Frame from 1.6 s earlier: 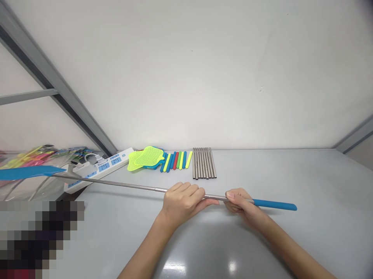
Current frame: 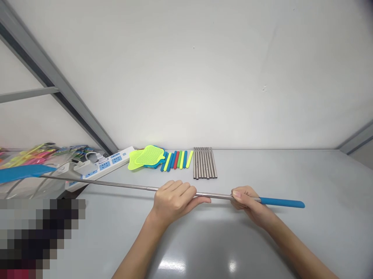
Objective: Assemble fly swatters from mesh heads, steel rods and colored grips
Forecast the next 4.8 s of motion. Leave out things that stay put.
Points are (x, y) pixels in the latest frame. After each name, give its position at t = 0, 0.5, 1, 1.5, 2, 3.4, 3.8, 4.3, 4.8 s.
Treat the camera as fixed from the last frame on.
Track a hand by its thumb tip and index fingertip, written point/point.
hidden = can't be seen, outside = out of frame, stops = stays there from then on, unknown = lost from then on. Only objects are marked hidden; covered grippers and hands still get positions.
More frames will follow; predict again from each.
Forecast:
blue fly swatter with telescopic steel rod: (152, 189) (148, 186) (151, 184) (157, 180) (149, 184) (132, 183) (134, 181) stops
left hand: (203, 196)/(186, 199) (200, 195)/(181, 196) (203, 192)/(193, 191) (204, 191)/(203, 187) (208, 192)/(209, 188) (202, 188)/(193, 190) (199, 187)/(190, 190) (201, 188)/(192, 189) (201, 187)/(193, 186)
right hand: (234, 193)/(246, 205) (237, 190)/(249, 203) (240, 189)/(250, 202) (239, 188)/(245, 205) (239, 185)/(245, 206) (247, 186)/(260, 199) (248, 185)/(260, 198) (252, 185)/(263, 198) (254, 181)/(265, 197)

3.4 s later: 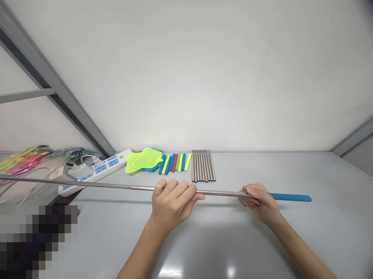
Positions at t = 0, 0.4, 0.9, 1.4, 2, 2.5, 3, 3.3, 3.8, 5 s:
blue fly swatter with telescopic steel rod: (131, 188) (133, 186) (133, 189) (134, 188) (170, 183) (207, 193) (231, 196) (243, 189) (253, 183) (258, 194)
left hand: (202, 192)/(193, 194) (199, 191)/(190, 194) (201, 192)/(192, 193) (201, 191)/(193, 190) (189, 183)/(187, 180) (204, 192)/(203, 188) (206, 195)/(208, 189) (195, 186)/(196, 183) (186, 181)/(183, 181) (202, 190)/(198, 191)
right hand: (247, 189)/(259, 203) (248, 189)/(259, 201) (251, 188)/(262, 201) (253, 185)/(264, 200) (280, 173)/(284, 192) (258, 180)/(254, 195) (245, 187)/(235, 197) (257, 179)/(251, 191) (271, 174)/(268, 187) (236, 181)/(232, 199)

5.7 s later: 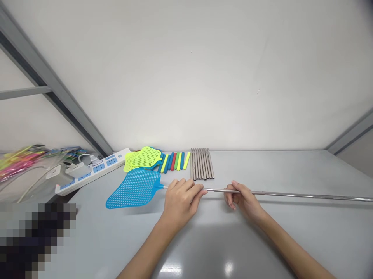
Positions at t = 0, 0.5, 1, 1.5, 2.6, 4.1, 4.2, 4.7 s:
left hand: (203, 191)/(202, 191) (204, 192)/(204, 191) (206, 194)/(207, 193) (207, 195)/(210, 193) (209, 195)/(208, 194) (209, 197)/(211, 195) (208, 197)/(212, 195) (212, 201)/(213, 197)
right hand: (232, 181)/(231, 203) (230, 183)/(230, 205) (230, 183)/(229, 206) (231, 181)/(231, 204) (231, 183)/(229, 206) (227, 185)/(224, 209) stops

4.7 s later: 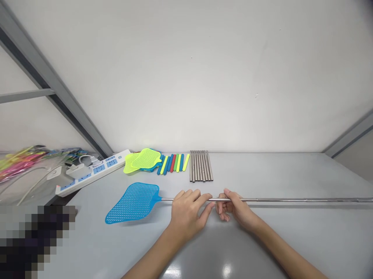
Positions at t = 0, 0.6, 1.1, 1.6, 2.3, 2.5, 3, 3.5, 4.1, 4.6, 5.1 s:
blue fly swatter with telescopic steel rod: (251, 200) (252, 199) (252, 198) (250, 199) (250, 202) (250, 205) (250, 205) (251, 205) (250, 202) (259, 201) (267, 195)
left hand: (211, 203)/(211, 199) (209, 200)/(209, 199) (208, 199)/(209, 198) (209, 200)/(209, 198) (210, 202)/(206, 201) (210, 204)/(206, 203) (207, 203)/(207, 205) (204, 204)/(209, 206) (207, 202)/(215, 200) (204, 193)/(203, 190) (198, 188)/(195, 192)
right hand: (225, 188)/(221, 213) (223, 188)/(217, 211) (224, 185)/(216, 210) (223, 188)/(217, 211) (221, 192)/(215, 214) (220, 194)/(213, 217) (218, 194)/(211, 216) (217, 194)/(210, 215) (217, 192)/(211, 209) (220, 187)/(214, 200) (226, 182)/(226, 197)

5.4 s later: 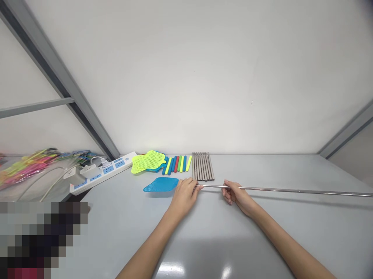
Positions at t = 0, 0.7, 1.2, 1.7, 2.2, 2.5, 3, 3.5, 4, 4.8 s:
blue fly swatter with telescopic steel rod: (263, 189) (266, 190) (266, 189) (273, 188) (269, 189) (266, 188) (263, 192) (265, 194) (265, 199) (266, 188)
left hand: (202, 186)/(199, 191) (203, 187)/(200, 191) (205, 187)/(202, 190) (205, 186)/(202, 189) (204, 187)/(202, 190) (206, 191)/(204, 194) (208, 192)/(207, 194) (212, 195)/(211, 196) (214, 200)/(214, 202) (214, 196)/(217, 192)
right hand: (226, 181)/(225, 196) (226, 181)/(225, 195) (227, 181)/(226, 193) (226, 181)/(225, 192) (226, 182)/(222, 195) (228, 183)/(220, 196) (226, 186)/(219, 199) (224, 188)/(218, 203) (221, 192)/(216, 213) (224, 184)/(226, 198)

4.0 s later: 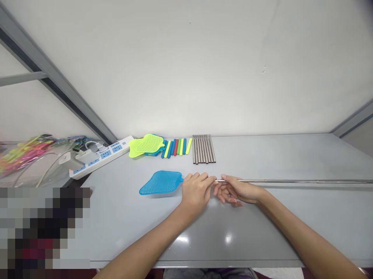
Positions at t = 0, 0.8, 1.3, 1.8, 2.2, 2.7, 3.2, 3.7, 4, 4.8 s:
blue fly swatter with telescopic steel rod: (269, 181) (271, 170) (268, 162) (267, 158) (269, 156) (272, 156) (274, 158) (279, 157) (285, 158) (296, 160)
left hand: (214, 182)/(214, 184) (214, 179)/(217, 174) (206, 173)/(211, 169) (203, 170)/(207, 165) (198, 168)/(204, 163) (195, 169)/(203, 164) (205, 174)/(211, 171) (214, 181)/(220, 176) (212, 178)/(218, 171) (205, 170)/(195, 152)
right hand: (221, 175)/(216, 194) (224, 166)/(227, 180) (244, 152)/(241, 163) (255, 148)/(251, 156) (264, 146)/(260, 153) (269, 146)/(263, 152) (270, 146)/(265, 153) (278, 146)/(278, 150) (286, 146)/(288, 148) (294, 149)/(296, 150)

